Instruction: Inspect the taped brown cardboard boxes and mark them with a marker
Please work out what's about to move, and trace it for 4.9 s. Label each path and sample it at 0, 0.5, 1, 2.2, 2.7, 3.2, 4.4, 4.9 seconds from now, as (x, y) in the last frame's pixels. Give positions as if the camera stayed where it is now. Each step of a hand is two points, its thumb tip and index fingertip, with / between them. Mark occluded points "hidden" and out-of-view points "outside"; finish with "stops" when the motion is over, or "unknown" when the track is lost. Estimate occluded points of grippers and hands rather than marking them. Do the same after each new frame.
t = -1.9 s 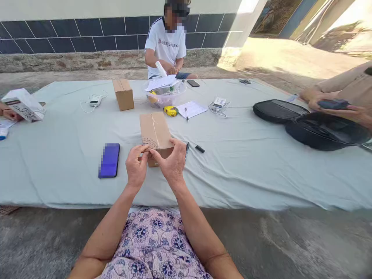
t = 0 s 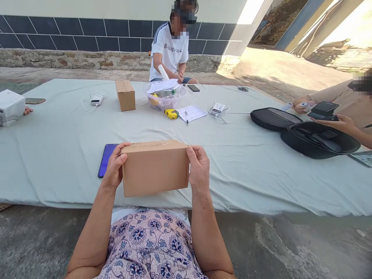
taped cardboard box with black scribbles: (155, 167) (147, 163) (146, 153) (163, 139) (158, 144) (159, 146) (163, 151) (164, 159)
left hand: (127, 153)/(129, 146) (113, 146)/(122, 147) (113, 144)/(122, 146) (141, 153)/(141, 156) (142, 152)/(138, 155) (131, 152)/(140, 154) (133, 151)/(138, 150) (136, 154)/(139, 147)
right hand: (189, 146)/(186, 151) (178, 151)/(176, 152) (183, 152)/(179, 148) (162, 156)/(188, 140) (178, 155)/(175, 144) (159, 164)/(157, 153) (190, 152)/(193, 145) (192, 152)/(191, 150)

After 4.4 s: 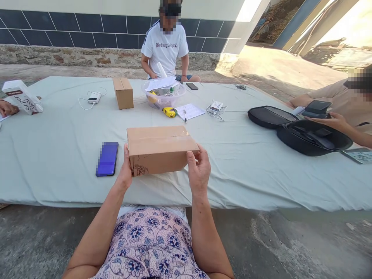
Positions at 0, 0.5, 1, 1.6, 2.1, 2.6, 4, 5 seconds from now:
taped cardboard box with black scribbles: (161, 150) (162, 158) (158, 156) (147, 151) (147, 149) (148, 150) (158, 150) (162, 149)
left hand: (132, 150)/(136, 148) (134, 152)/(137, 145) (132, 149)/(135, 146) (119, 145)/(123, 147) (124, 148)/(112, 138) (141, 158)/(123, 138) (164, 169)/(140, 147) (161, 167)/(141, 147)
right hand: (188, 150)/(191, 143) (191, 150)/(189, 149) (188, 153)/(185, 148) (172, 164)/(176, 148) (166, 172)/(180, 148) (164, 171)/(173, 165) (169, 148)/(187, 130) (163, 145)/(188, 129)

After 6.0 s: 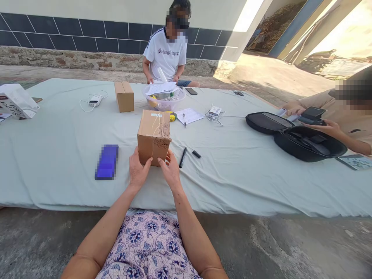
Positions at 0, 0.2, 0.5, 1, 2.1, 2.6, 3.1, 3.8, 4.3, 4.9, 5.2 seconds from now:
black marker: (183, 157) (183, 157) (182, 155) (177, 146) (186, 153) (182, 155) stops
smartphone with purple screen: (107, 162) (107, 162) (107, 162) (107, 162) (107, 162) (109, 160) (120, 164) (127, 169) (127, 171) (127, 164) (153, 180)
left hand: (150, 158)/(139, 146) (149, 161)/(141, 151) (145, 162)/(142, 153) (143, 163)/(142, 154) (134, 160)/(132, 152) (101, 159)/(99, 160) (109, 158)/(112, 161) (117, 159)/(117, 166) (122, 159)/(119, 161) (115, 153)/(112, 156) (143, 162)/(141, 165)
right hand: (158, 158)/(164, 148) (170, 154)/(171, 150) (178, 160)/(177, 157) (185, 160)/(181, 152) (189, 157)/(184, 153) (180, 162)/(178, 157) (181, 161)/(183, 154) (186, 160)/(185, 155) (189, 160)/(188, 155) (192, 159)/(191, 156) (186, 164)/(184, 161)

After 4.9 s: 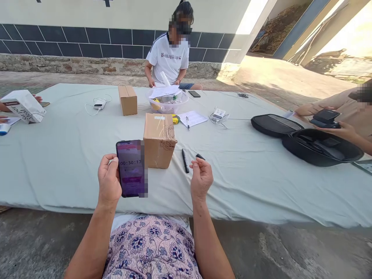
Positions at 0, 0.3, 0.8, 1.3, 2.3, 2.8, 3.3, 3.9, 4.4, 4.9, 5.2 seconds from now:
taped cardboard box with black scribbles: (159, 140) (159, 140) (159, 140) (159, 140) (159, 140) (159, 140) (159, 140) (159, 140) (162, 142) (157, 150) (155, 150)
smartphone with purple screen: (131, 168) (157, 184) (149, 177) (158, 162) (157, 169) (153, 169) (116, 164) (111, 169) stops
left hand: (119, 157)/(116, 159) (147, 166)/(144, 169) (137, 162)/(134, 166) (147, 148)/(143, 152) (146, 154)/(143, 158) (142, 156)/(139, 160) (105, 156)/(103, 158) (108, 157)/(104, 154) (153, 166)/(148, 152) (153, 170)/(152, 172) (145, 166)/(148, 170)
right hand: (196, 163)/(195, 160) (190, 169)/(188, 165) (174, 176)/(160, 174) (156, 193)/(158, 179) (156, 192)/(156, 186) (151, 196)/(153, 187) (157, 187)/(156, 181) (166, 177)/(166, 170) (168, 172)/(170, 160) (173, 170)/(176, 158) (172, 171)/(174, 158)

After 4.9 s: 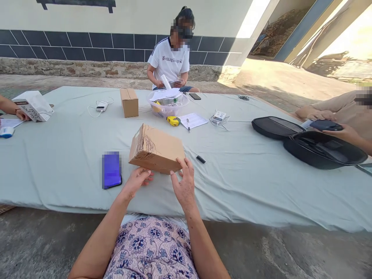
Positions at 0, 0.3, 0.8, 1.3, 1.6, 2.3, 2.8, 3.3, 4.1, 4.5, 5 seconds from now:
taped cardboard box with black scribbles: (157, 150) (155, 150) (155, 151) (160, 148) (173, 149) (166, 154) (166, 158) (169, 160) (166, 160) (170, 164) (167, 162)
left hand: (154, 171)/(152, 172) (146, 166)/(149, 170) (140, 161)/(137, 152) (137, 162)/(135, 160) (145, 169)/(142, 168) (142, 161)/(132, 157) (143, 161)/(126, 151) unknown
right hand: (173, 171)/(176, 159) (172, 172)/(174, 159) (172, 173)/(174, 161) (176, 174)/(176, 166) (176, 170)/(189, 164) (187, 174)/(188, 164) (169, 181)/(170, 163) (147, 192)/(142, 173) (192, 170)/(190, 165) (194, 179)/(198, 162) (184, 178)/(193, 160)

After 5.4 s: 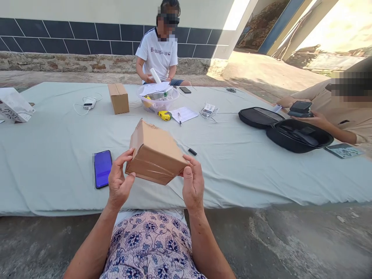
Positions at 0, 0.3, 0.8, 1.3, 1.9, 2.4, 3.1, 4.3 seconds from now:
taped cardboard box with black scribbles: (156, 153) (150, 145) (150, 150) (152, 156) (150, 153) (152, 152) (157, 158) (159, 151)
left hand: (134, 171)/(131, 159) (141, 172)/(140, 165) (138, 163)/(131, 157) (138, 162)/(120, 147) (154, 180)/(130, 146) (143, 174)/(127, 146) (129, 159)/(129, 153) (142, 166)/(134, 158)
right hand: (186, 166)/(182, 157) (177, 166)/(177, 163) (163, 172)/(170, 164) (157, 181)/(166, 159) (162, 173)/(162, 157) (154, 178)/(158, 158) (187, 159)/(186, 149) (173, 163)/(188, 151)

